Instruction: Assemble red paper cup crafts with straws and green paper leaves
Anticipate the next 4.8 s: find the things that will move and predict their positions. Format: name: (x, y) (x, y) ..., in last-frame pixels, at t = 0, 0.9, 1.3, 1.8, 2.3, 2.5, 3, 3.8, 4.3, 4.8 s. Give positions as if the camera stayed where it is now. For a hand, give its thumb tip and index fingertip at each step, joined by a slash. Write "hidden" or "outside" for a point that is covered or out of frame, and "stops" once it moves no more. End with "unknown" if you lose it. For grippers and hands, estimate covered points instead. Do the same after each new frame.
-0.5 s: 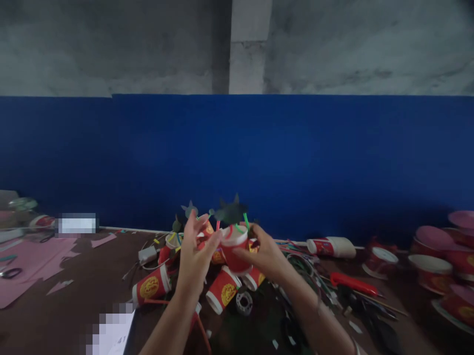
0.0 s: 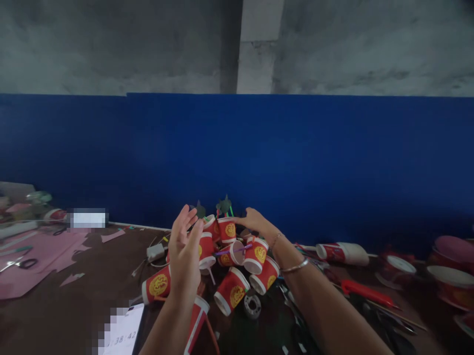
plain red paper cup: (328, 252) (332, 254) (330, 253) (332, 240) (320, 230) (316, 231) (313, 262) (288, 346) (279, 330) (286, 318)
stack of nested red paper cups: (352, 254) (352, 254) (363, 262) (349, 253) (329, 244) (322, 247) (330, 253) stops
black-handled scissors: (298, 321) hidden hidden hidden hidden hidden hidden (303, 319) (321, 345) (339, 347)
left hand: (199, 220)/(188, 206) (307, 336)/(322, 336) (299, 349)/(316, 350) (294, 349)/(310, 350) (293, 351)/outside (293, 352)/outside (302, 323)/(285, 282) (281, 327)/(273, 305) (279, 331)/(264, 292) (282, 317)/(268, 289)
right hand: (234, 219)/(242, 214) (333, 258)/(321, 247) (331, 250)/(320, 241) (331, 242)/(328, 230) (315, 234)/(314, 221) (309, 234)/(311, 222) (321, 265)/(309, 263) (312, 331)/(290, 291) (294, 325)/(285, 311) (301, 299)/(289, 282)

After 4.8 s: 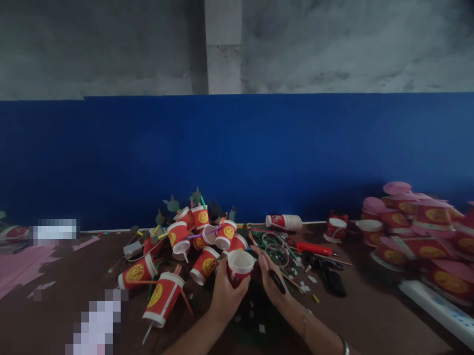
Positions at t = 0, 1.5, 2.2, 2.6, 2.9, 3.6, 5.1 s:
plain red paper cup: (240, 269) (236, 263) (238, 263) (241, 266) (241, 266) (240, 259) (248, 273)
black-handled scissors: (273, 276) (268, 287) (277, 290) (264, 281) (270, 286) (274, 283) (278, 274)
left hand: (245, 275)/(235, 257) (238, 270)/(239, 274) (239, 271)/(240, 273) (245, 276)/(249, 277) (245, 275)/(246, 278) (240, 273)/(243, 273) (254, 287)/(240, 250)
right hand: (257, 258)/(251, 248) (252, 269)/(249, 285) (254, 274)/(251, 284) (253, 277)/(253, 287) (253, 271)/(253, 288) (256, 264)/(262, 280) (268, 276)/(261, 277)

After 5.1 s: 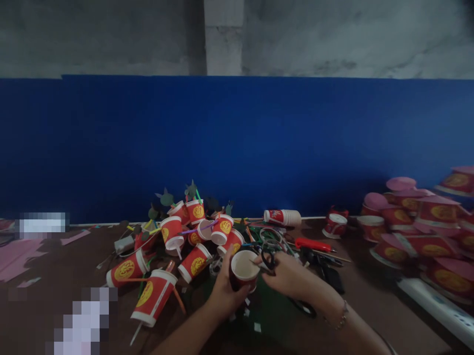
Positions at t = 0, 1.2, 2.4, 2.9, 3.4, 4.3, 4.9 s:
plain red paper cup: (244, 270) (239, 264) (239, 259) (237, 258) (237, 258) (238, 253) (235, 255)
black-handled scissors: (276, 271) (271, 294) (260, 291) (257, 281) (264, 286) (263, 284) (268, 273)
left hand: (249, 284)/(236, 246) (241, 272)/(241, 273) (238, 267)/(240, 270) (238, 264)/(238, 268) (237, 267)/(239, 270) (231, 269)/(239, 270) (231, 265)/(234, 265)
right hand: (265, 273)/(257, 275) (259, 286)/(264, 294) (251, 281)/(246, 285) (249, 283)/(244, 285) (248, 269)/(251, 285) (246, 269)/(247, 279) (257, 274)/(255, 280)

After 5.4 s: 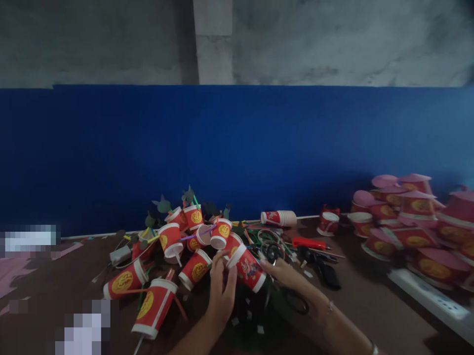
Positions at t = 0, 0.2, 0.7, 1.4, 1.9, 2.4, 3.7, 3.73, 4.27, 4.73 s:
plain red paper cup: (247, 268) (243, 271) (235, 264) (229, 261) stops
black-handled scissors: (273, 277) (269, 275) (268, 280) (259, 299) (259, 300) (263, 305) (259, 302) (258, 302) (269, 308) (261, 295)
left hand: (231, 266)/(230, 254) (244, 268)/(236, 253) (234, 259)/(238, 259) (227, 254)/(234, 263) (227, 254)/(236, 263) (231, 257)/(238, 266) (233, 259)/(233, 263) (233, 259)/(233, 263) (231, 261)/(230, 262) (237, 265)/(232, 264)
right hand: (257, 260)/(257, 270) (245, 276)/(245, 273) (252, 267)/(256, 280) (239, 289)/(241, 292) (239, 289)/(242, 292) (246, 278)/(239, 293) (244, 278)/(241, 292) (243, 280)/(242, 292) (245, 278)/(248, 293) (244, 292)/(246, 297)

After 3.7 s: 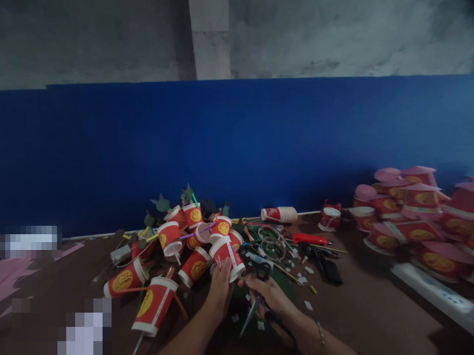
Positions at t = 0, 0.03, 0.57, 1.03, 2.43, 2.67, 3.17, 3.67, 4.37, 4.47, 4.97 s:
black-handled scissors: (259, 299) (258, 299) (268, 304) (260, 292) (260, 291) (260, 292) (260, 291) (259, 298) (261, 292) (265, 285) (272, 295)
right hand: (243, 275)/(241, 289) (242, 277)/(242, 290) (245, 275)/(247, 290) (243, 289)/(246, 294) (242, 285)/(244, 290) (242, 285)/(244, 292) (244, 286)/(244, 291) (244, 280)/(246, 289) (247, 272)/(250, 285) (248, 276)/(248, 282) (249, 269)/(255, 287)

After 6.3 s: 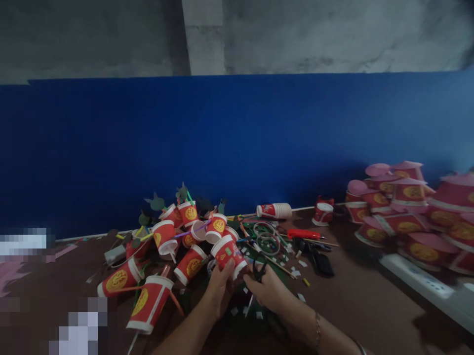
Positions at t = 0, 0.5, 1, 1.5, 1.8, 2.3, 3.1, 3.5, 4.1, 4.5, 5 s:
black-handled scissors: (256, 284) (252, 290) (253, 284) (253, 291) (251, 288) (254, 294) (246, 314) stops
thin wooden stick: (276, 264) (276, 264) (276, 264) (276, 264) (276, 264) (276, 264) (276, 264) (266, 268) (272, 257) (278, 247) (265, 239)
left hand: (234, 259)/(239, 257) (234, 257)/(237, 258) (234, 257)/(233, 256) (230, 256)/(232, 256) (232, 255)/(232, 254) (231, 255)/(233, 254) (240, 267)/(226, 249) (243, 271)/(225, 250) (240, 268)/(223, 250) stops
right hand: (242, 275)/(243, 282) (248, 289)/(241, 271) (244, 283)/(239, 284) (240, 276)/(240, 285) (247, 287)/(240, 273) (240, 275)/(242, 286) (271, 259)/(271, 263) (275, 270)/(269, 267) unknown

